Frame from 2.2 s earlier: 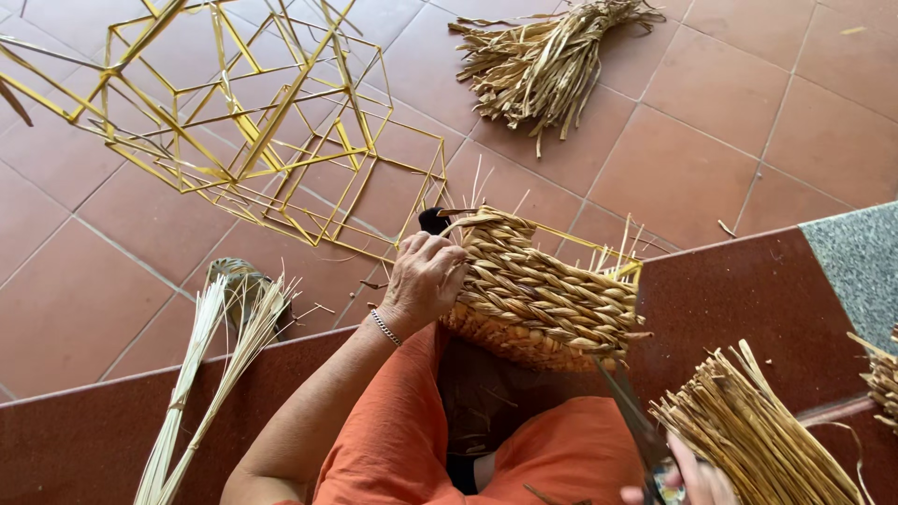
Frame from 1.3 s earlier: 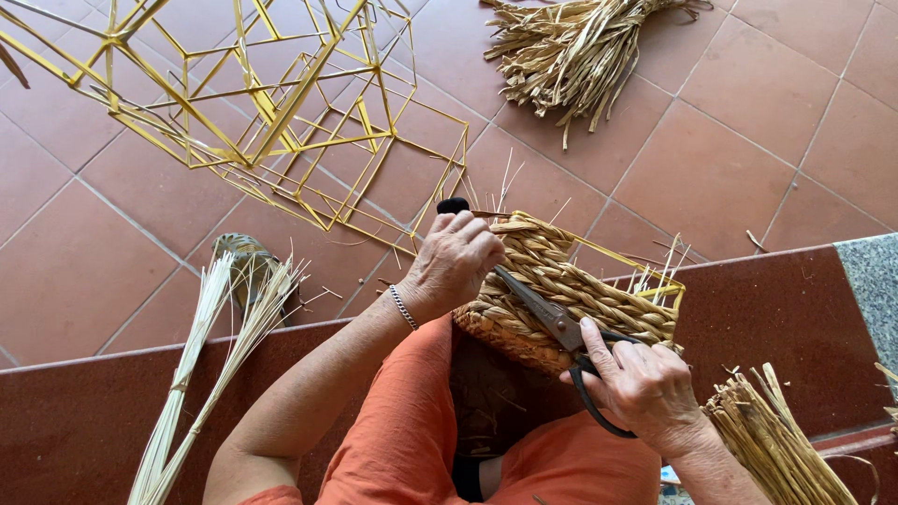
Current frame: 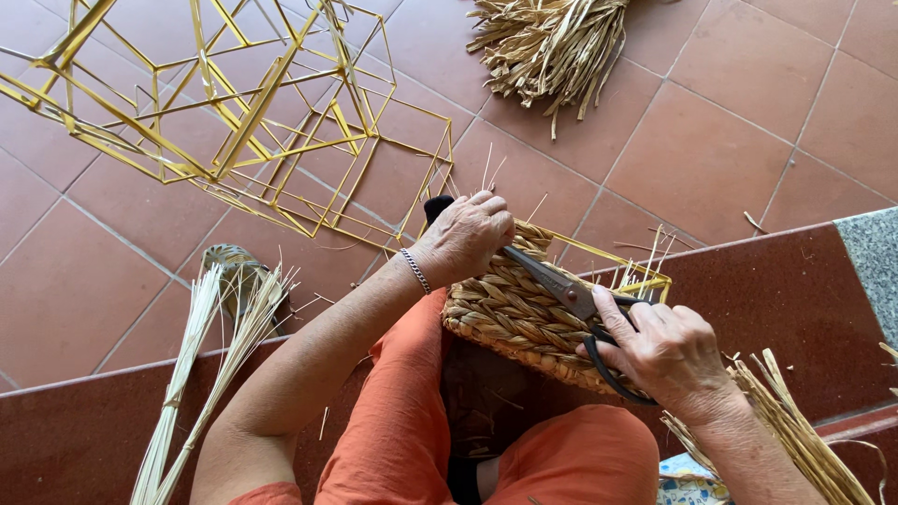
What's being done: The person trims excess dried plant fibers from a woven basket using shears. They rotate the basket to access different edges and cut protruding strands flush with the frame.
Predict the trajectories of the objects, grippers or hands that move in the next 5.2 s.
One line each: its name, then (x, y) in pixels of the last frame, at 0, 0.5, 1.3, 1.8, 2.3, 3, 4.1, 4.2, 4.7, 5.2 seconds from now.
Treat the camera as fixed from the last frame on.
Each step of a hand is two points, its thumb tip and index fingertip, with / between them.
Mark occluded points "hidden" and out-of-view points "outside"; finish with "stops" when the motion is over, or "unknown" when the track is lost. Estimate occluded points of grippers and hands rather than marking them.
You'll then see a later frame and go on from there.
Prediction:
woven basket on a yellow wire frame: (547, 309) (551, 303) (555, 304) (551, 304) (545, 308) (550, 295) (574, 314) (578, 315) (546, 299) (589, 320)
large black-handled shears: (578, 300) (649, 321) (590, 317) (630, 336) (668, 362) (705, 478) (660, 462) (665, 473) (654, 490) (639, 461)
left hand: (501, 239)/(503, 237) (509, 264)/(512, 262) (507, 259)/(509, 258) (484, 239)/(488, 233) (510, 278)/(517, 274) (610, 375)/(599, 358) (610, 360)/(610, 358) (598, 366)/(601, 364) (613, 379)/(622, 374) (593, 381)/(613, 348)
right hand: (590, 347)/(598, 285) (640, 374)/(671, 310) (605, 362)/(609, 300) (629, 391)/(651, 319) (663, 418)/(700, 355) outside/(731, 469) (654, 500)/(688, 451) outside/(695, 460) outside/(675, 484) (606, 486)/(665, 460)

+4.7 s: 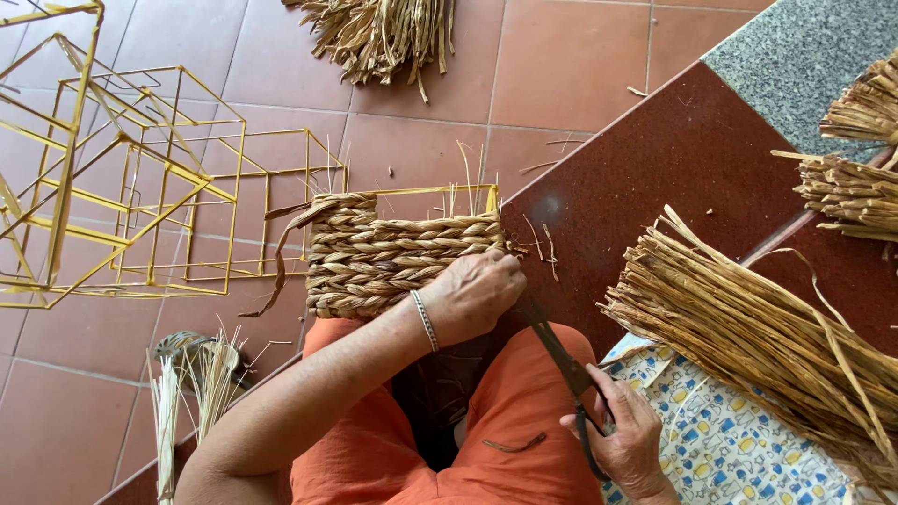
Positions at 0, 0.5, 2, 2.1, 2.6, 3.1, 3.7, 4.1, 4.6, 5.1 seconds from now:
woven basket on a yellow wire frame: (404, 254) (413, 256) (408, 257) (409, 256) (414, 255) (368, 252) (369, 252) (460, 281) (449, 284) (449, 284)
large black-handled shears: (577, 377) (549, 358) (560, 339) (556, 334) (603, 328) (558, 271) (532, 250) (620, 277) (567, 303) (517, 350)
left hand: (501, 297)/(508, 289) (461, 307)/(462, 271) (510, 276)/(507, 278) (511, 275)/(508, 277) (466, 283)/(482, 246) (368, 326)/(349, 240) (244, 277)/(252, 244) (340, 297)/(359, 279) (355, 350)/(360, 351) (393, 341)/(404, 349)
right hand: (562, 411)/(594, 364) (531, 392)/(568, 348) (551, 377)/(573, 323) (550, 372)/(570, 317) (591, 358)/(603, 317) (536, 276)/(553, 265) (518, 253)/(521, 254) (603, 285)/(615, 272) (558, 340)/(574, 287) (532, 343)/(523, 352)

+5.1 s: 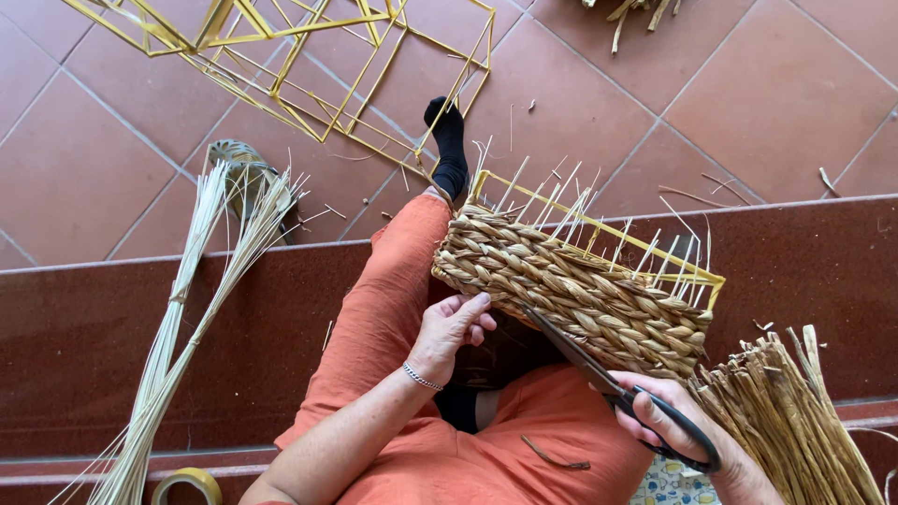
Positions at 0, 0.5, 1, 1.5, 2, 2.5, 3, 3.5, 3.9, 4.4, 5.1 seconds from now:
large black-handled shears: (608, 384) (602, 374) (595, 372) (600, 373) (595, 371) (599, 378) (597, 378) (588, 371) (586, 372) (570, 378) (518, 344)
left hand: (481, 298)/(484, 309) (487, 313)/(492, 320) (494, 322)/(497, 332) (492, 318)/(498, 321) (493, 320)/(499, 324) (490, 345)/(475, 355) (487, 298)/(486, 293) (491, 309)/(487, 306) (486, 315)/(484, 311) (466, 296)/(467, 305) (450, 297)/(451, 301)
right hand: (644, 399)/(600, 383) (637, 373)/(596, 381) (627, 372)/(590, 377) (643, 373)/(592, 382) (625, 370)/(592, 380) (641, 398)/(590, 377) (648, 398)/(589, 381) (619, 379)/(581, 377) (611, 387)/(595, 395) (616, 389)/(566, 376) (558, 345)/(509, 352)

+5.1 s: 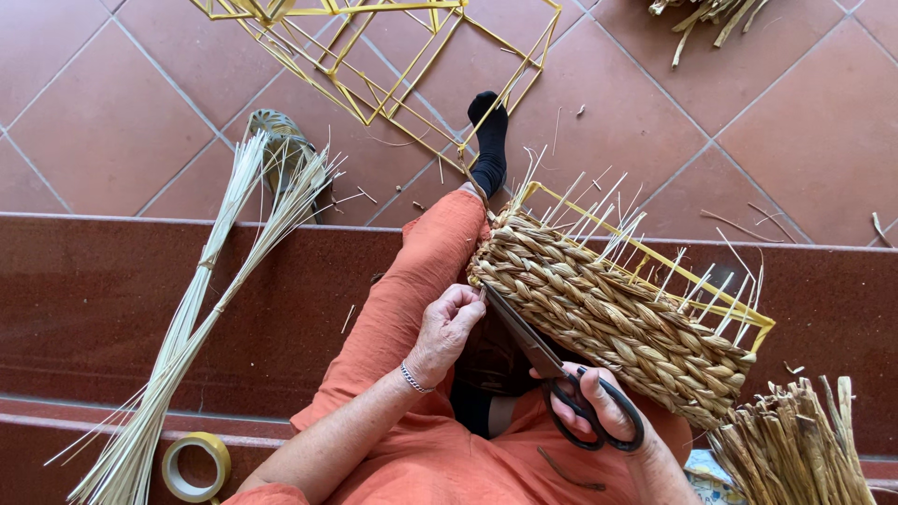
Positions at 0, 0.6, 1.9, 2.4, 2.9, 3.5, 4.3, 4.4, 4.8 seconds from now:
large black-handled shears: (547, 365) (568, 374) (567, 381) (610, 359) (611, 355) (588, 334) (607, 330) (610, 330) (586, 313)
left hand: (481, 306)/(482, 310) (480, 332)/(472, 325) (487, 311)/(494, 301) (498, 242)/(499, 227) (539, 261)/(546, 260) (553, 249)/(553, 250) (491, 201)/(499, 192) (487, 220)/(489, 209) (505, 238)/(498, 237)
right hand: (591, 374)/(535, 370) (615, 398)/(550, 377) (591, 409)/(557, 374) (588, 406)/(634, 350) (591, 394)/(634, 344) (571, 368)/(608, 321) (585, 370)/(628, 319) (587, 369)/(631, 317) (574, 355)/(608, 301)

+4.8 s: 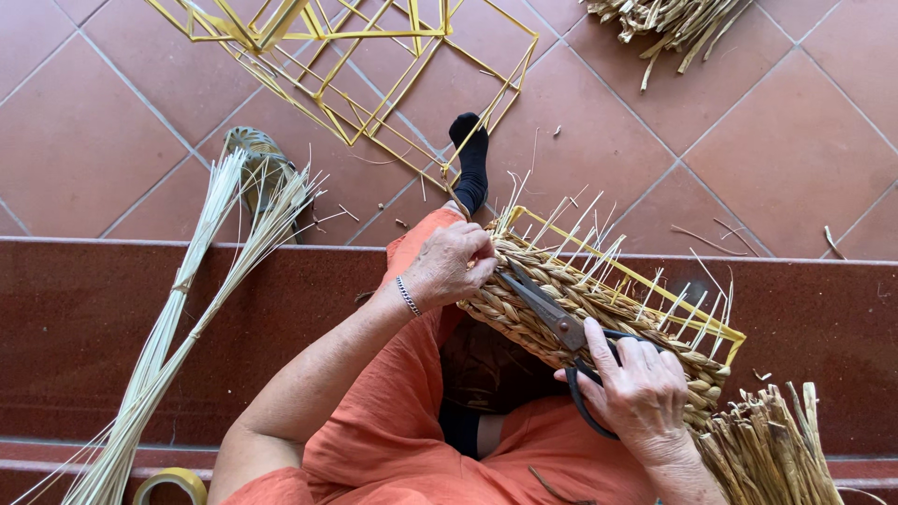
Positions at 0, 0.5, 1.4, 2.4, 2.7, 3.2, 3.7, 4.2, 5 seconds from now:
woven basket on a yellow wire frame: (593, 314) (596, 317) (594, 310) (594, 313) (594, 313) (599, 312) (598, 313) (597, 313) (587, 331)
large black-handled shears: (570, 332) (565, 335) (615, 356) (579, 320) (587, 323) (610, 362) (573, 348) (567, 343) (742, 412)
left hand: (491, 259)/(483, 258) (497, 266)/(487, 266) (512, 244)/(517, 245) (529, 247)/(534, 244) (522, 224)/(523, 221) (505, 298)/(508, 292) (494, 287)/(510, 271) (496, 286)/(511, 272) (483, 320)/(468, 262)
right hand: (559, 373)/(591, 320) (550, 371)/(586, 323) (591, 394)/(631, 349) (573, 364)/(599, 309) (580, 358)/(606, 310) (596, 402)/(633, 349) (567, 386)/(595, 334) (563, 377)/(588, 329) (716, 419)/(741, 408)

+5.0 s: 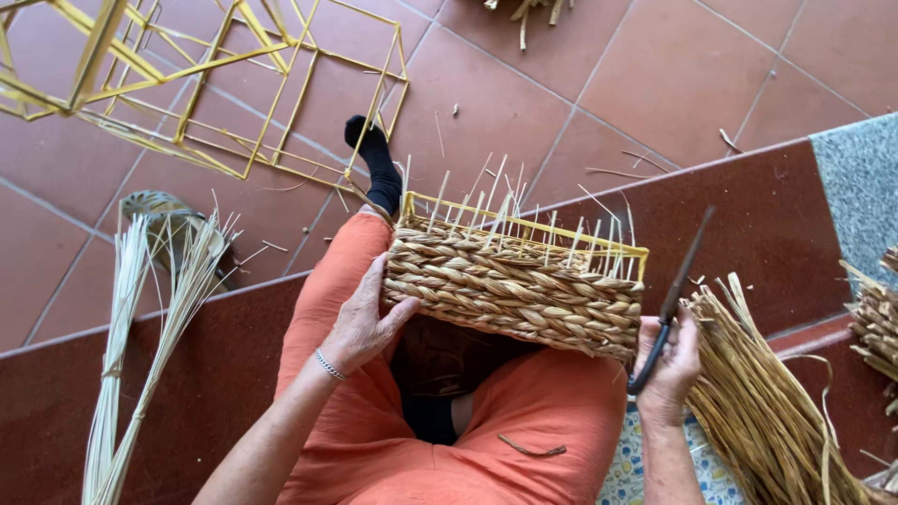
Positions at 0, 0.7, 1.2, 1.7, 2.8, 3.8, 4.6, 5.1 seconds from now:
woven basket on a yellow wire frame: (515, 281) (479, 284) (474, 283) (472, 284) (473, 286) (456, 279) (473, 285) (472, 286)
large black-handled shears: (669, 309) (620, 346) (629, 366) (593, 354) (567, 330) (637, 394) (592, 355) (649, 395)
left hand: (412, 300)/(384, 250) (384, 261)/(359, 219) (515, 292)/(528, 283) (516, 273)/(513, 276) (537, 277)/(537, 279) (538, 315)/(548, 307) (551, 308)/(549, 302) (518, 395)/(515, 394)
right hand: (648, 322)/(670, 306) (608, 367)/(622, 335) (608, 397)/(641, 357) (589, 396)/(616, 345) (564, 367)/(586, 317) (616, 427)/(656, 384) (584, 387)/(611, 344) (625, 426)/(667, 385)

